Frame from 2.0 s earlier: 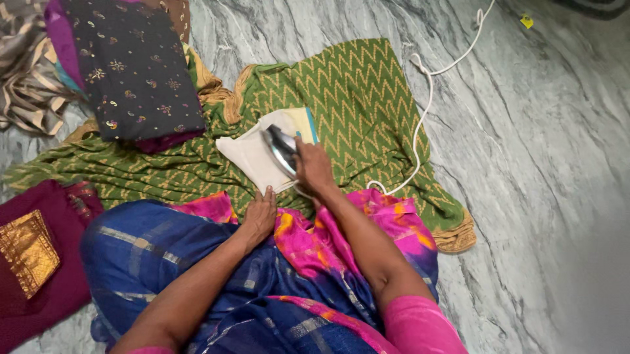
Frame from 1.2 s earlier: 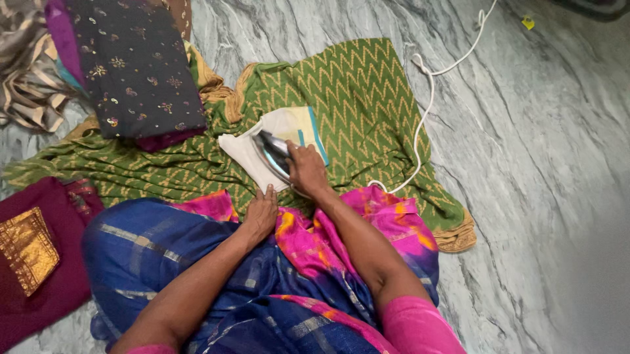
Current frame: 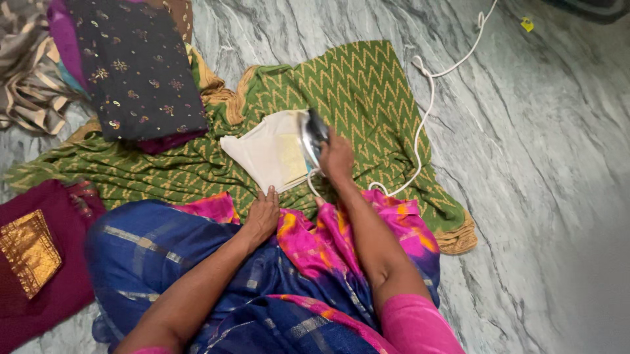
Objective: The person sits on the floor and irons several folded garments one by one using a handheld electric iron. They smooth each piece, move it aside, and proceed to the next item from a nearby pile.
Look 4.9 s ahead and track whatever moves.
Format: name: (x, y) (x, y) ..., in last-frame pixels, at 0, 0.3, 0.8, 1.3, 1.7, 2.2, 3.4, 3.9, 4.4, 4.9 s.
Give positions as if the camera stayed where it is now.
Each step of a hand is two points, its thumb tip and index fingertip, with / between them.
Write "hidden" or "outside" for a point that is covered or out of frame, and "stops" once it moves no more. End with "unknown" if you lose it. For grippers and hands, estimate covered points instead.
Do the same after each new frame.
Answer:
silver and black electric iron: (315, 139) (322, 136) (297, 147) (306, 142) (291, 149) (351, 143) (362, 154) (361, 159) (345, 164) (361, 165)
cream folded garment with teal trim: (274, 149) (274, 149) (274, 149) (274, 149) (274, 149) (276, 152) outside outside stops
left hand: (272, 209)/(272, 191) (274, 209)/(272, 192) (277, 212)/(273, 192) (276, 211)/(273, 192) (274, 209)/(272, 191) (263, 175)/(252, 181) outside outside outside outside
right hand: (323, 145)/(330, 127) (331, 145)/(339, 129) (308, 153)/(311, 133) (315, 151)/(323, 130) (307, 153)/(303, 136) (356, 150)/(367, 137) (359, 149)/(384, 145) (362, 156)/(381, 149) (353, 174)/(364, 159) (366, 174)/(380, 162)

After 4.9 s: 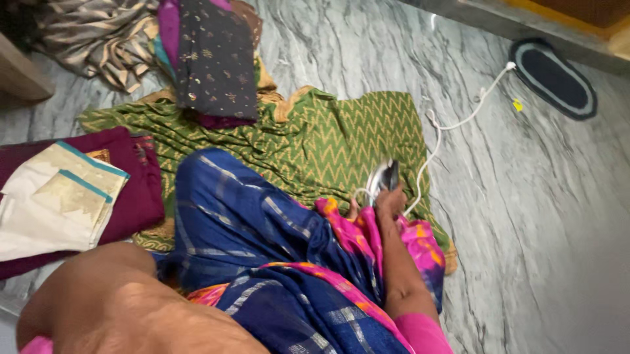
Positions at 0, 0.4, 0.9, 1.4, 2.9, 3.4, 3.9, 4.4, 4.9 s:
dark grey embroidered folded garment: (217, 61) (217, 61) (220, 56) (223, 57) (263, 97) (360, 91) (320, 150) stops
left hand: outside/(332, 353) (255, 240)/(277, 226) (206, 89)/(168, 96) (214, 99)/(186, 92) (246, 84)/(243, 71) (348, 73)/(356, 65) (271, 155)/(263, 142) (286, 192)/(294, 173) (310, 180)/(315, 165)

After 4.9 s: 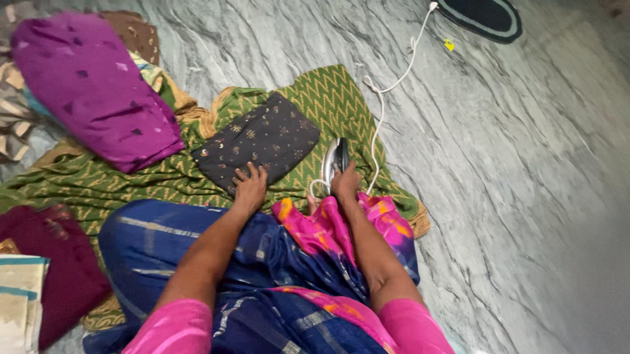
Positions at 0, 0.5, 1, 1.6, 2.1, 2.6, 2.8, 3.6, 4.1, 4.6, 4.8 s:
silver and black electric iron: (337, 162) (337, 163) (248, 162) (249, 166) (256, 157) (254, 163) (249, 165) (266, 159) (262, 154) (263, 150) (263, 147)
left hand: (260, 183)/(259, 166) (261, 190)/(267, 179) (255, 235)/(246, 230) (258, 176)/(255, 168) (276, 161)/(262, 157) (261, 158)/(247, 161) (254, 160)/(239, 164) (281, 154)/(267, 155) (250, 183)/(247, 172) (249, 203)/(257, 182) (249, 203)/(258, 181)
right hand: (337, 171)/(352, 163) (341, 166)/(354, 160) (268, 176)/(261, 156) (268, 192)/(267, 170) (270, 189)/(269, 176) (269, 189)/(265, 175) (269, 190)/(264, 171) (281, 185)/(284, 172) (271, 171)/(281, 150) (281, 156)/(281, 135) (280, 151)/(279, 130)

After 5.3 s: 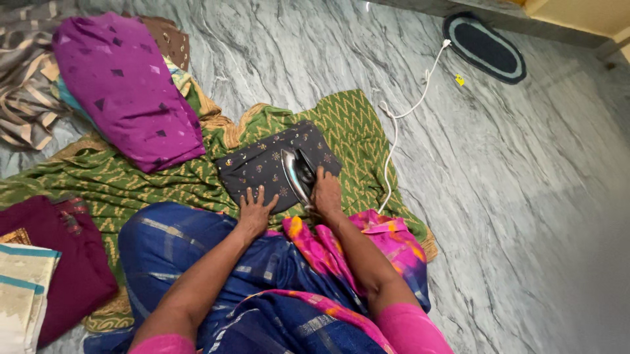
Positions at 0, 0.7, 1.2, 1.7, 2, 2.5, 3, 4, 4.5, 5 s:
silver and black electric iron: (300, 177) (312, 142) (312, 150) (287, 178) (270, 163) (274, 167) (243, 186) (284, 176) (335, 153) (306, 171)
left hand: (267, 213)/(278, 194) (267, 215)/(279, 196) (265, 218)/(277, 198) (261, 223)/(259, 207) (261, 230)/(256, 217) (262, 228)/(256, 216) (265, 231)/(260, 229) (265, 237)/(258, 228) (267, 241)/(254, 219) (262, 234)/(257, 230)
right hand: (319, 185)/(320, 169) (326, 146)/(328, 136) (329, 158)/(331, 144) (300, 187)/(304, 172) (284, 165)/(284, 157) (289, 173)/(293, 157) (263, 191)/(261, 180) (300, 184)/(301, 174) (346, 157)/(349, 150) (318, 182)/(320, 173)

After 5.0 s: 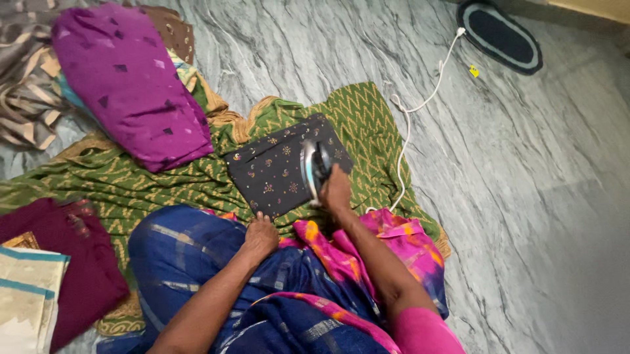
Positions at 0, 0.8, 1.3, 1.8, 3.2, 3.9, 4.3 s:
silver and black electric iron: (317, 170) (304, 140) (287, 175) (311, 174) (287, 149) (321, 151) (315, 182)
left hand: (273, 234)/(267, 230) (271, 234)/(265, 216) (275, 232)/(267, 212) (274, 231)/(267, 213) (273, 232)/(267, 215) (276, 233)/(267, 219) (275, 227)/(266, 208)
right hand: (330, 180)/(332, 172) (316, 144)/(319, 132) (303, 180)/(305, 173) (327, 181)/(330, 174) (299, 156)/(303, 144) (325, 163)/(334, 152) (330, 190)/(333, 180)

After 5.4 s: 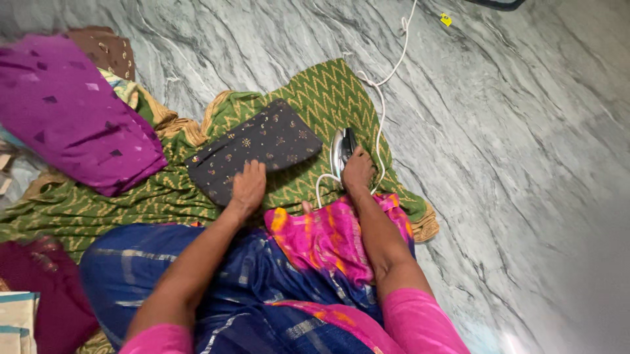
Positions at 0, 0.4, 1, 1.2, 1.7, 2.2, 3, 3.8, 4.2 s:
silver and black electric iron: (344, 154) (344, 153) (343, 152) (343, 151) (257, 153) (262, 159) (216, 167) (301, 138) (245, 175)
dark grey embroidered folded garment: (254, 150) (276, 171) (252, 154) stops
left hand: (260, 176)/(259, 172) (266, 152)/(260, 147) (237, 207)/(230, 176) (234, 226)/(230, 196) (235, 225)/(235, 201) (236, 230)/(231, 205) (237, 228)/(228, 210) stops
right hand: (354, 159)/(360, 151) (354, 159)/(360, 152) (350, 161)/(358, 152) (348, 159)/(358, 146) (271, 162)/(275, 142) (277, 164)/(277, 143) (233, 172)/(217, 148) (314, 144)/(320, 125) (264, 182)/(255, 158)

